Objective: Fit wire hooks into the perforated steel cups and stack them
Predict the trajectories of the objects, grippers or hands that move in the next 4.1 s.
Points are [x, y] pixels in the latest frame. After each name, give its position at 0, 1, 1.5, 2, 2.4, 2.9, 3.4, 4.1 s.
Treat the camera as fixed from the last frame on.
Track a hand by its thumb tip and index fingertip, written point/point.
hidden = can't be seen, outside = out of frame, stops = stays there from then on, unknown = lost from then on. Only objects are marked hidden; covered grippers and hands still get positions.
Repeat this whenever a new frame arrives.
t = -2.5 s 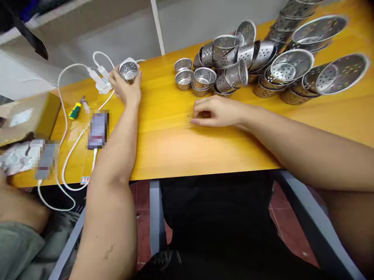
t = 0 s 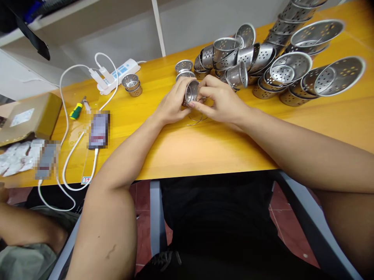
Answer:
perforated steel cup: [192, 93] [130, 69] [129, 72] [127, 76] [129, 77] stops
perforated steel cup: [201, 92] [201, 92] [201, 92] [201, 92] [197, 93] [189, 98] stops
left hand: [199, 109]/[197, 82] [158, 60]/[138, 55] unknown
right hand: [187, 106]/[188, 105] [190, 128]/[204, 123] [191, 127]/[202, 124] [192, 127]/[200, 123] [196, 107]/[192, 98] [188, 111]/[186, 111] [187, 108]/[189, 109] [188, 105]/[187, 101]

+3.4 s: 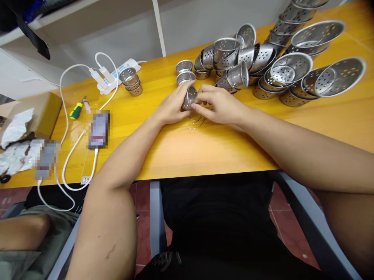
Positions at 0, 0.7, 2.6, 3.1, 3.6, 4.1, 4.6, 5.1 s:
perforated steel cup: [189, 97] [189, 96] [126, 69] stops
perforated steel cup: [238, 75] [238, 75] [238, 75] [238, 75] [234, 75] [198, 85] [189, 94] [188, 94]
perforated steel cup: [226, 82] [226, 82] [226, 82] [223, 82] [221, 83] [187, 94] [182, 104] [180, 102]
left hand: [195, 113]/[195, 83] [195, 111]/[195, 82] [163, 71]/[164, 86] [161, 78]/[142, 54] [170, 86]/[162, 70] [199, 101]/[196, 80] [190, 94]/[189, 93] [188, 92]/[187, 93]
right hand: [187, 108]/[190, 110] [189, 105]/[187, 101] [193, 126]/[195, 122] [208, 81]/[217, 62] [217, 87]/[216, 77] [191, 103]/[182, 88] [187, 117]/[182, 85] [189, 111]/[182, 90]

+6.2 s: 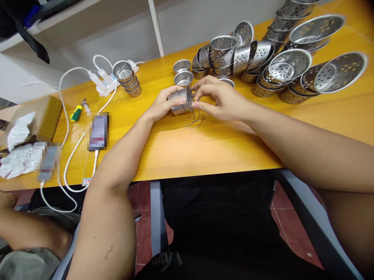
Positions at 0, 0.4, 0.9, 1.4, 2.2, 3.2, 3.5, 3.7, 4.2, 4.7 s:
perforated steel cup: [184, 97] [181, 90] [183, 94] [184, 93] [163, 80] [185, 89] [188, 93] stops
perforated steel cup: [178, 105] [174, 97] [176, 100] [182, 103] [188, 98] [179, 101] hidden hidden hidden hidden
left hand: [185, 101]/[186, 94] [183, 90]/[179, 89] [184, 96]/[182, 88] [188, 101]/[185, 90] [174, 81]/[161, 67] [195, 105]/[185, 80] [196, 111]/[191, 85] [196, 110]/[191, 85] [192, 111]/[191, 81] [192, 109]/[190, 80]
right hand: [191, 108]/[192, 105] [189, 113]/[190, 107] [191, 118]/[190, 110] [190, 110]/[190, 108] [190, 106]/[191, 105] [187, 108]/[178, 86] [185, 114]/[175, 91] [184, 113]/[177, 92] [185, 112]/[178, 95] [184, 110]/[183, 107]

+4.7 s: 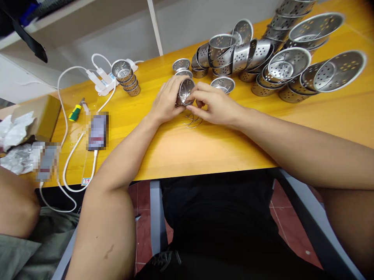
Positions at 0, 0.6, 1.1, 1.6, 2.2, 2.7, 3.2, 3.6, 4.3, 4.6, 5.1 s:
perforated steel cup: [186, 92] [188, 94] [188, 93] [179, 86] [180, 92] [185, 95] [186, 92] [189, 88] [166, 70] [142, 70] [147, 79]
perforated steel cup: hidden hidden hidden [175, 97] hidden hidden hidden [181, 95] [166, 82] [145, 81] [150, 86]
left hand: [191, 108]/[189, 79] [190, 106]/[193, 81] [192, 106]/[194, 82] [187, 101]/[178, 79] [188, 106]/[180, 89] [191, 114]/[188, 85] [189, 111]/[186, 78] [191, 106]/[187, 74] [177, 86]/[161, 60] [154, 73]/[137, 62] [158, 81]/[145, 75]
right hand: [183, 109]/[182, 106] [181, 102]/[199, 106] [185, 101]/[198, 108] [190, 115]/[198, 113] [189, 120]/[198, 117] [183, 112]/[181, 78] [188, 107]/[180, 105] [188, 103]/[180, 106] [190, 106]/[178, 88] [188, 108]/[181, 96] [190, 106]/[182, 99]

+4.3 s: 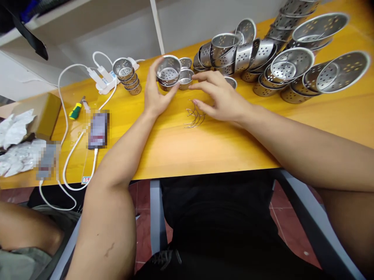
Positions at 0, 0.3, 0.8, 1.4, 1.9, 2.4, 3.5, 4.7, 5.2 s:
perforated steel cup: [168, 68] [144, 68] [149, 77] stops
perforated steel cup: [168, 81] [147, 79] [151, 85] [155, 84] [152, 87] stops
perforated steel cup: [185, 79] [185, 79] [185, 79] [185, 79] [180, 82] [186, 82] [188, 94] stops
left hand: [179, 85]/[163, 58] [156, 72]/[139, 60] [159, 80]/[146, 74] [161, 83]/[156, 68] [182, 103]/[186, 84] [190, 101]/[190, 95] [193, 104]/[195, 78] [192, 104]/[197, 84] [192, 102]/[197, 82]
right hand: [191, 105]/[180, 88] [190, 107]/[183, 95] [191, 106]/[184, 98] [191, 106]/[185, 101] [190, 106]/[185, 98] [190, 106]/[181, 91] [185, 106]/[197, 105] [183, 106]/[202, 108] [184, 106]/[205, 107]

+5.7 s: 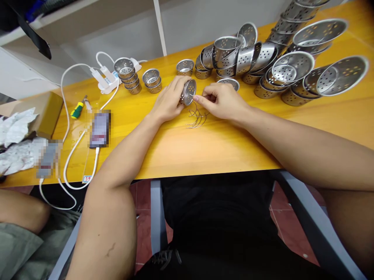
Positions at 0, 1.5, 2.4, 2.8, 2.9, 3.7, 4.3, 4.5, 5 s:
perforated steel cup: [151, 78] [151, 78] [151, 78] [160, 83] [160, 83] [160, 81] [162, 79] [163, 78] [167, 78]
perforated steel cup: [155, 87] [155, 87] [155, 87] [163, 90] [163, 90] [164, 88] [165, 86] stops
perforated steel cup: [188, 92] [150, 73] [150, 71] [155, 76] [155, 76] [157, 74] [158, 71] [159, 70] [164, 70]
left hand: [190, 105]/[193, 81] [164, 79]/[142, 61] [166, 76]/[146, 64] [165, 80]/[149, 71] [166, 80]/[150, 70] [165, 78]/[153, 69] [169, 89]/[162, 73] [170, 87]/[161, 78] [176, 92]/[171, 69]
right hand: [189, 99]/[207, 104] [194, 117]/[198, 116] stops

